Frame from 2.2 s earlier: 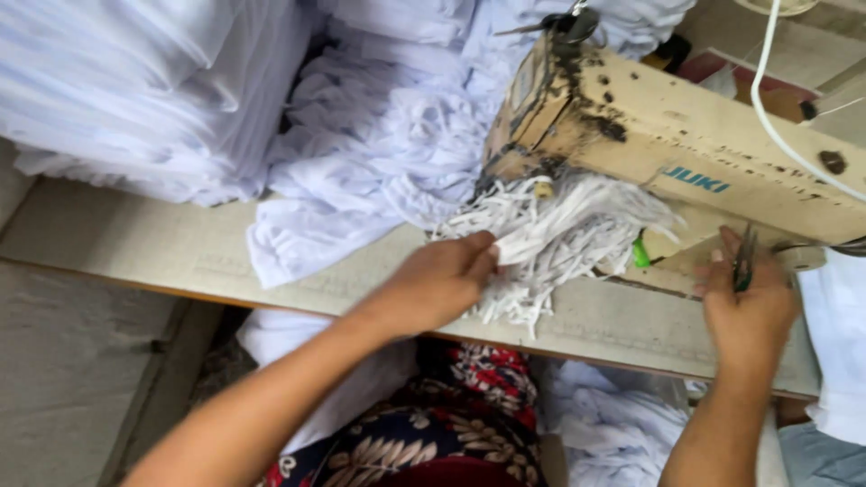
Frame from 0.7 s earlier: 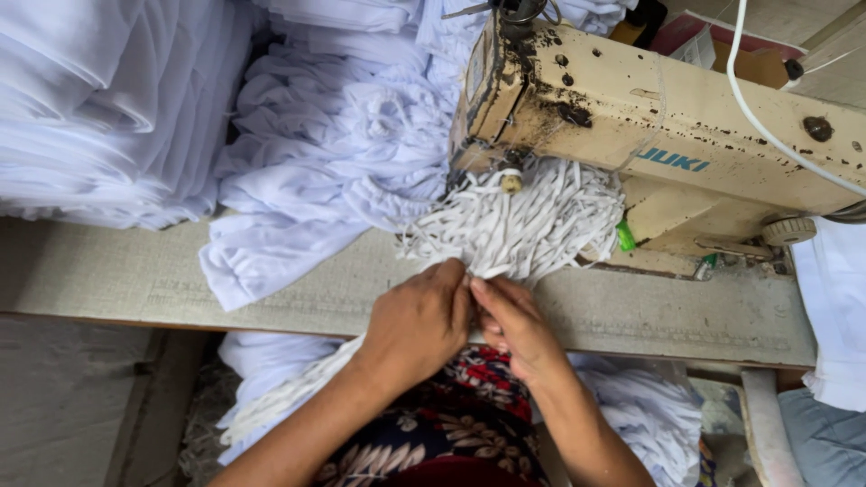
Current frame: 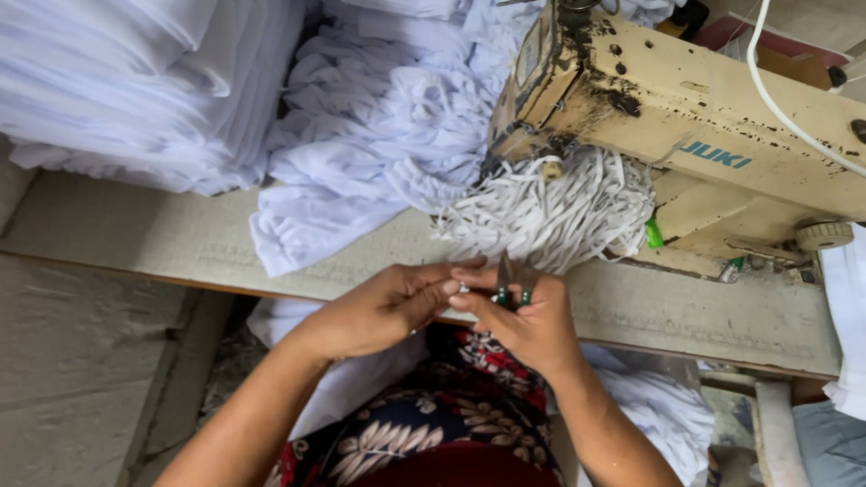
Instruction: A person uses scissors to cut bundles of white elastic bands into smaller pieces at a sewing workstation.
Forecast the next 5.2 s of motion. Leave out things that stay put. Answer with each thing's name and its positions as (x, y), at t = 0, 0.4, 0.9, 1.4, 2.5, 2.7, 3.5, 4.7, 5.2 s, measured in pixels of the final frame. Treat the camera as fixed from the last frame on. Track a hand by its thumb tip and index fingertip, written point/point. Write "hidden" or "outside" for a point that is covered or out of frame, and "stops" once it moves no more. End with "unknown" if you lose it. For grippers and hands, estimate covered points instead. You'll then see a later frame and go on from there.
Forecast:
green-handled thread snips: (507, 287) (594, 313) (512, 357) (516, 352) (519, 326) (518, 318) (484, 277) (667, 281) (653, 290)
bundle of long white elastic bands: (457, 287) (411, 340) (321, 346) (339, 318) (329, 366) (330, 363) (444, 273) (392, 327) (430, 331)
left hand: (441, 292)/(472, 289) (303, 374)/(339, 356) (170, 338)/(138, 385) (187, 299)/(175, 325) (498, 275)/(487, 284) (499, 288)/(490, 293) (440, 272)/(462, 282) (178, 406)/(185, 359) (285, 402)/(270, 375)
right hand: (451, 299)/(457, 274) (532, 315)/(533, 305) (483, 346)/(484, 339) (489, 343)/(491, 333) (519, 297)/(499, 325) (511, 287)/(504, 314) (438, 285)/(441, 249) (611, 257)/(612, 252) (603, 270)/(604, 271)

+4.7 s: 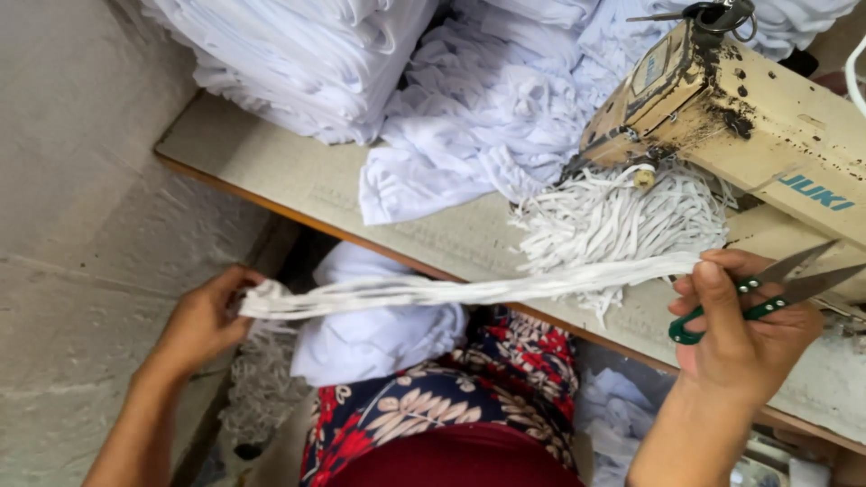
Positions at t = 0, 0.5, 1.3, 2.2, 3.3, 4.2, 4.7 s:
green-handled thread snips: (760, 294) (739, 304) (460, 286) (441, 237) (575, 151) (565, 361) (563, 346)
bundle of long white elastic bands: (467, 289) (495, 306) (411, 313) (427, 295) (340, 302) (409, 312) (398, 280)
left hand: (252, 322)/(265, 283) (339, 345)/(329, 318) (423, 332)/(416, 329) (252, 312)/(241, 245) unknown
right hand: (706, 261)/(705, 259) (690, 276)/(687, 279) (430, 279)/(426, 280) (429, 241)/(425, 227) (527, 126)/(522, 125) (534, 341)/(533, 336) (531, 329)/(531, 323)

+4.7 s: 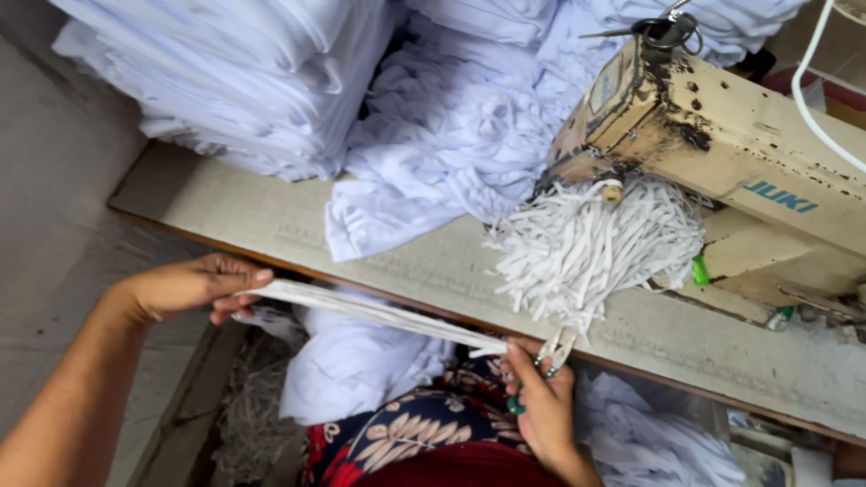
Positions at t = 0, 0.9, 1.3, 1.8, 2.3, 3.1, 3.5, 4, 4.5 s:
green-handled thread snips: (545, 364) (825, 292) (586, 334) (574, 317) (573, 301) (552, 370) (547, 365) (657, 413) (606, 348)
bundle of long white elastic bands: (372, 313) (620, 260) (387, 329) (401, 325) (491, 304) (392, 352) (370, 319) (455, 387) (401, 319)
left hand: (267, 278)/(248, 304) (565, 275)/(548, 286) (565, 261)/(557, 262) (568, 275)/(558, 277) (519, 266)/(537, 285) (286, 337)/(288, 371) (254, 280)/(229, 305) (325, 316)/(352, 318) (574, 261)/(565, 267)
right hand: (512, 350)/(512, 342) (780, 277)/(780, 282) (605, 310)/(574, 348) (576, 273)/(561, 304) (558, 296)/(543, 293) (517, 362)/(516, 356) (516, 353)/(516, 347) (621, 410)/(620, 402) (626, 324)/(584, 333)

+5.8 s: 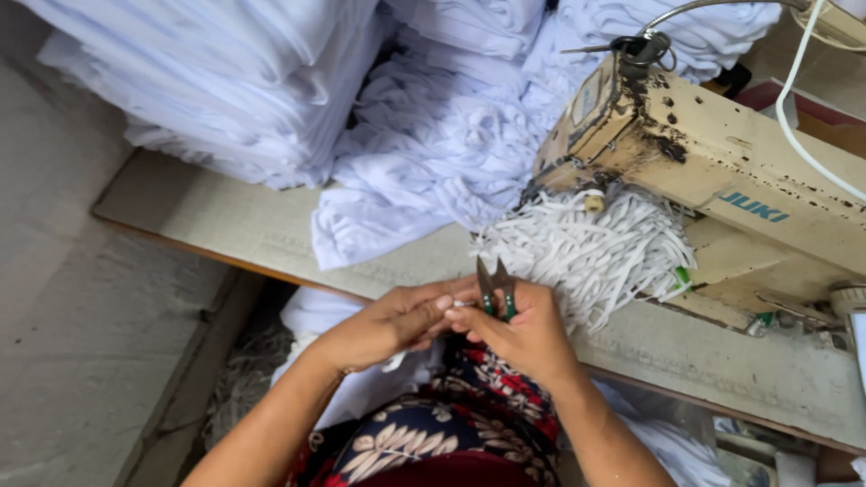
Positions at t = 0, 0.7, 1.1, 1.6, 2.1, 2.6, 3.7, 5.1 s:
green-handled thread snips: (497, 295) (699, 372) (633, 356) (682, 367) (596, 387) (522, 430) (536, 379) (536, 309)
bundle of long white elastic bands: (426, 331) (431, 345) (313, 301) (390, 330) (388, 422) (454, 413) (362, 319) (367, 348)
left hand: (450, 297)/(485, 281) (229, 391)/(231, 364) (29, 334)/(38, 305) (181, 384)/(181, 367) unknown
right hand: (448, 313)/(452, 296) (614, 312)/(633, 318) (567, 323)/(577, 326) (627, 333)/(633, 338) (541, 373)/(542, 377) (483, 415)/(481, 417) (511, 380)/(511, 374) (544, 279)/(531, 309)

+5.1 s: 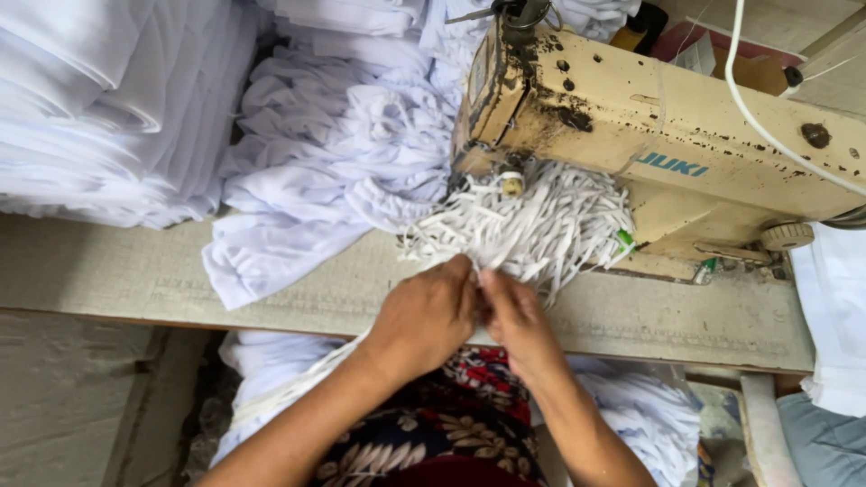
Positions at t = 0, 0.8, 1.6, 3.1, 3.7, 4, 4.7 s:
green-handled thread snips: (484, 300) (489, 364) (491, 366) (489, 360) (708, 251) (522, 325) (508, 302)
bundle of long white elastic bands: (300, 384) (394, 399) (287, 368) (297, 348) (510, 243) (303, 375) (296, 377)
left hand: (473, 282)/(467, 288) (402, 395)/(442, 355) (143, 359)/(119, 392) (72, 372)/(149, 350) (489, 242)/(487, 250) (481, 251)/(479, 261) (466, 274)/(474, 280)
right hand: (487, 269)/(480, 301) (439, 380)/(436, 368) (452, 368)/(451, 361) (457, 359)/(459, 351) (684, 234)/(682, 229) (536, 276)/(511, 335) (509, 271)/(488, 296)

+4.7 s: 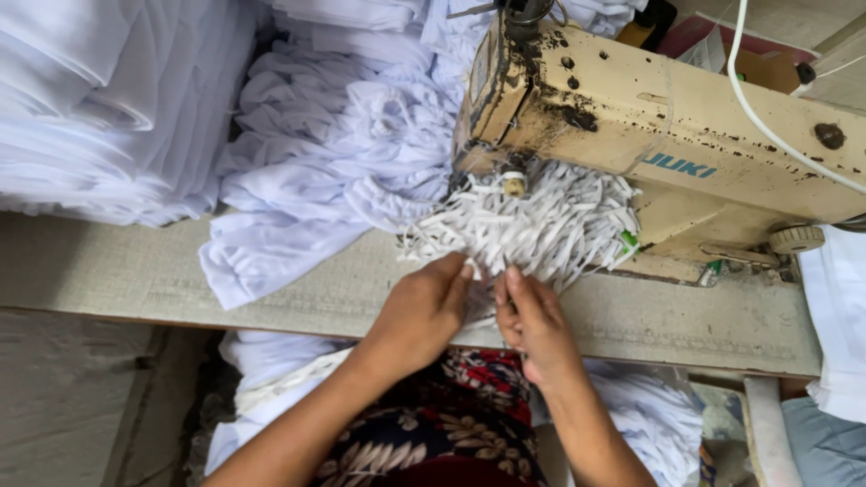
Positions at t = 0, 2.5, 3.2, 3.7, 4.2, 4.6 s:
bundle of long white elastic bands: (298, 379) (364, 431) (210, 435) (331, 415) (295, 468) (333, 401)
left hand: (471, 276)/(479, 281) (157, 401)/(138, 386) unknown

